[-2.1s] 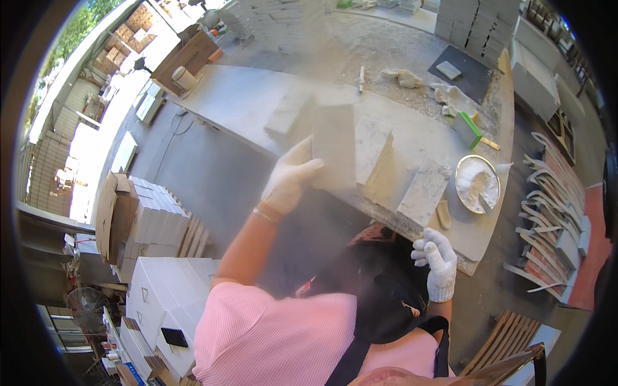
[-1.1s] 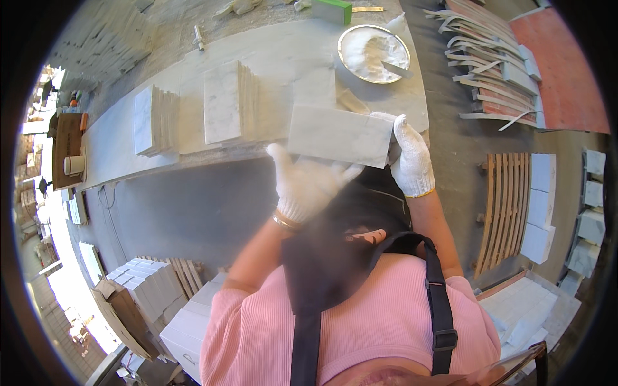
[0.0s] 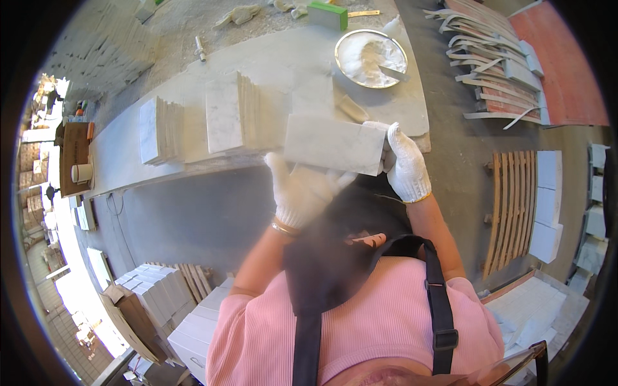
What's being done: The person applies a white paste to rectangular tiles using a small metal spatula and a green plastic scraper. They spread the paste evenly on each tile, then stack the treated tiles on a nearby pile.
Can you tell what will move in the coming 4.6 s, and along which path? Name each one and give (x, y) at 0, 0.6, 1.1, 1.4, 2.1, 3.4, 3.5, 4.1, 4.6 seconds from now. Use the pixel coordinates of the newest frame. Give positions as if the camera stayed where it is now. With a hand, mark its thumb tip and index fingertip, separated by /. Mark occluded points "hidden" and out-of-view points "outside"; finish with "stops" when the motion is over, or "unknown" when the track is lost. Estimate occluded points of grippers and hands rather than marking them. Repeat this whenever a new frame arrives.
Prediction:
white marble tile: (335, 145) (329, 154) (329, 155) (234, 150) (145, 133) stops
white marble tile: (313, 95) (313, 95) (313, 95) (313, 95) (313, 95) (313, 95) (313, 95) (315, 116) (273, 132)
left hand: (263, 154)/(323, 130) (257, 135)/(323, 125) (259, 134)/(322, 126) (219, 146)/(223, 127) (142, 116)/(127, 118) (214, 131)/(209, 105) (249, 144)/(244, 118) (300, 144)/(295, 133) (248, 142)/(249, 146)
right hand: (397, 123)/(365, 125) (391, 139)/(363, 148) (387, 142)/(363, 150) (390, 136)/(367, 146) (398, 140)/(377, 147) (390, 149)/(377, 145) (385, 146)/(373, 140) (341, 156)/(337, 131) (349, 165)/(338, 146)

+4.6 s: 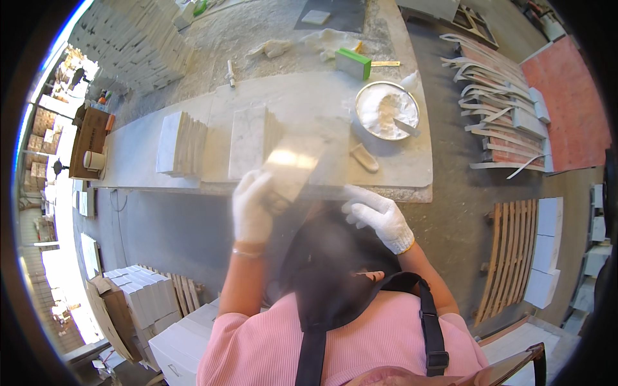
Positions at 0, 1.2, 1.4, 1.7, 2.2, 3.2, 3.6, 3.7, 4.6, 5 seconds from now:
white marble tile: (291, 169) (166, 141) (166, 141) (166, 141) (166, 141) hidden hidden hidden hidden hidden
white marble tile: (331, 154) (331, 154) (331, 154) (331, 154) (331, 163) (169, 148) (162, 141) stops
left hand: (266, 175)/(267, 178) (151, 160)/(149, 152) (254, 191)/(258, 173) (314, 193)/(307, 174) (314, 192)/(317, 188) (157, 169)/(165, 161) (150, 156)/(153, 155) (148, 155)/(147, 154) (350, 163)/(350, 130) (350, 207)/(356, 178)
right hand: (355, 208)/(347, 189) (375, 206)/(370, 192) (369, 201)/(367, 183) (350, 204)/(352, 176) (359, 208)/(355, 188) (376, 200)/(368, 185) (379, 202)/(371, 188) (376, 204)/(368, 190) (369, 197)/(368, 182) (368, 197)/(367, 181)

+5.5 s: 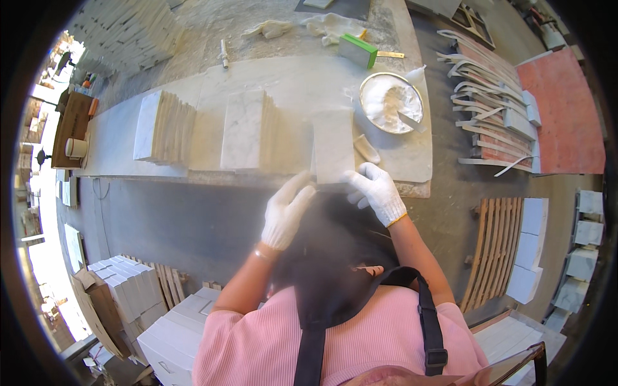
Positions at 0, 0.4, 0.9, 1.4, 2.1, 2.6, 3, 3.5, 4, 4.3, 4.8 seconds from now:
white marble tile: (334, 147) (342, 157) (310, 169) (146, 126) stops
white marble tile: hidden hidden (333, 142) (333, 142) (333, 142) (333, 142) (333, 142) (333, 142) (332, 145) (338, 152) (345, 159)
left hand: (309, 189)/(307, 177) (317, 190)/(315, 176) (292, 181)/(285, 154) (130, 123)/(135, 119) (161, 115)/(135, 103) (301, 169)/(305, 135) (355, 142)/(352, 112) (318, 206)/(323, 188) (310, 190)/(312, 175) (309, 192)/(319, 181) (312, 180)/(329, 171)
right hand: (347, 173)/(350, 180) (363, 185)/(363, 187) (363, 207)/(357, 196) (367, 200)/(363, 183) (370, 203)/(365, 188) (360, 192)/(358, 175) (358, 194)/(359, 172) (357, 193)/(355, 169) (358, 196)/(355, 173) (369, 177)/(362, 171) (361, 186)/(358, 171)

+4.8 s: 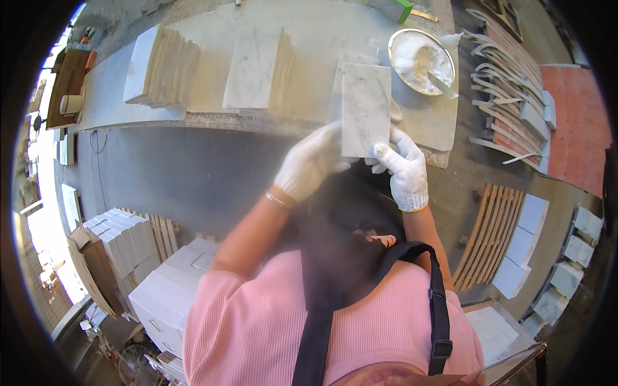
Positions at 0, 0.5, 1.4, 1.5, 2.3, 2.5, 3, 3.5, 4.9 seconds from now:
white marble tile: (366, 111) (371, 124) (398, 156) (398, 155) (382, 156) (372, 142) (251, 64) stops
white marble tile: hidden (354, 87) (354, 87) (354, 87) (354, 87) (354, 87) (354, 87) (354, 87) (363, 138)
left hand: (325, 130)/(344, 123) (341, 132)/(358, 124) (355, 136)/(374, 119) (355, 142)/(371, 119) (345, 130)/(355, 110) (355, 137)/(362, 118) (243, 42)/(236, 32) (316, 118)/(314, 97) (365, 88)/(357, 60)
right hand: (379, 144)/(376, 128) (380, 161)/(379, 142) (423, 162)/(417, 145) (423, 165)/(417, 147) (407, 183)/(402, 168) (396, 172)/(384, 153) (381, 169)/(374, 151) (371, 149)/(373, 125) (378, 173)/(375, 147)

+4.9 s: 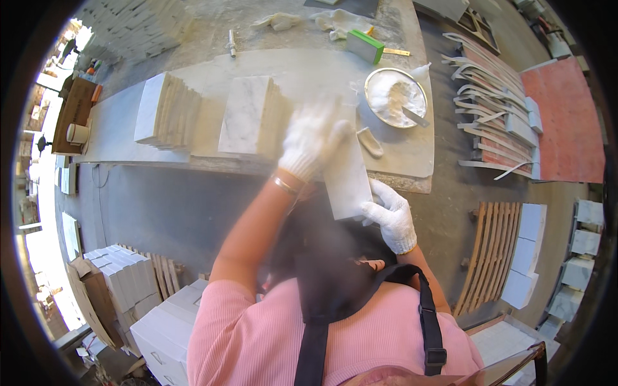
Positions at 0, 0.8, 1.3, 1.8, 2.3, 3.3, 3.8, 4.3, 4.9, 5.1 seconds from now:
white marble tile: (346, 174) (363, 186) (359, 168) (348, 163) (363, 191) (359, 195) (249, 114) (238, 105) stops
left hand: (346, 130)/(338, 104) (352, 186)/(360, 167) (343, 165)/(350, 148) (338, 161)/(344, 144) (355, 195)/(359, 173) (349, 190)/(356, 171) (238, 102)/(233, 81) (229, 99)/(222, 80) (308, 169)/(310, 160) (306, 160)/(313, 159)
right hand: (364, 204)/(361, 182) (391, 152)/(386, 152) (361, 188)/(381, 146) (370, 200)/(403, 151) (367, 149)/(396, 110) (403, 158)/(419, 127) (399, 164)/(413, 136) (373, 178)/(377, 155) (358, 183)/(355, 167) (362, 177)/(356, 165)

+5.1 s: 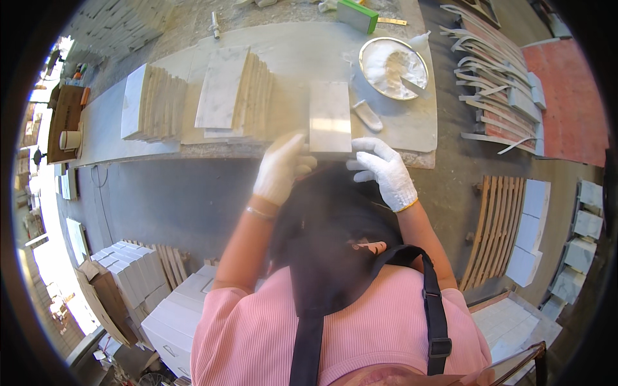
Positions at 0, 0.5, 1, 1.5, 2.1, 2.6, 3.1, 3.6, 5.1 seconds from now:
white marble tile: (330, 117) (335, 140) (360, 175) (359, 175) (362, 168) (406, 145) (390, 154) (373, 150) (359, 141)
left hand: (300, 138)/(308, 136) (330, 147)/(332, 135) (351, 181)/(354, 161) (352, 182)/(354, 161) (344, 137)/(357, 143) (348, 166)/(356, 161) (371, 157)/(373, 135) (356, 159)/(359, 139) (347, 153)/(348, 131)
right hand: (361, 153)/(354, 141) (349, 174)/(347, 155) (390, 116)/(394, 101) (398, 135)/(398, 119) (382, 160)/(375, 147) (431, 141)/(421, 129) (416, 141)/(405, 133) (378, 161)/(388, 122) (390, 179)/(362, 159)

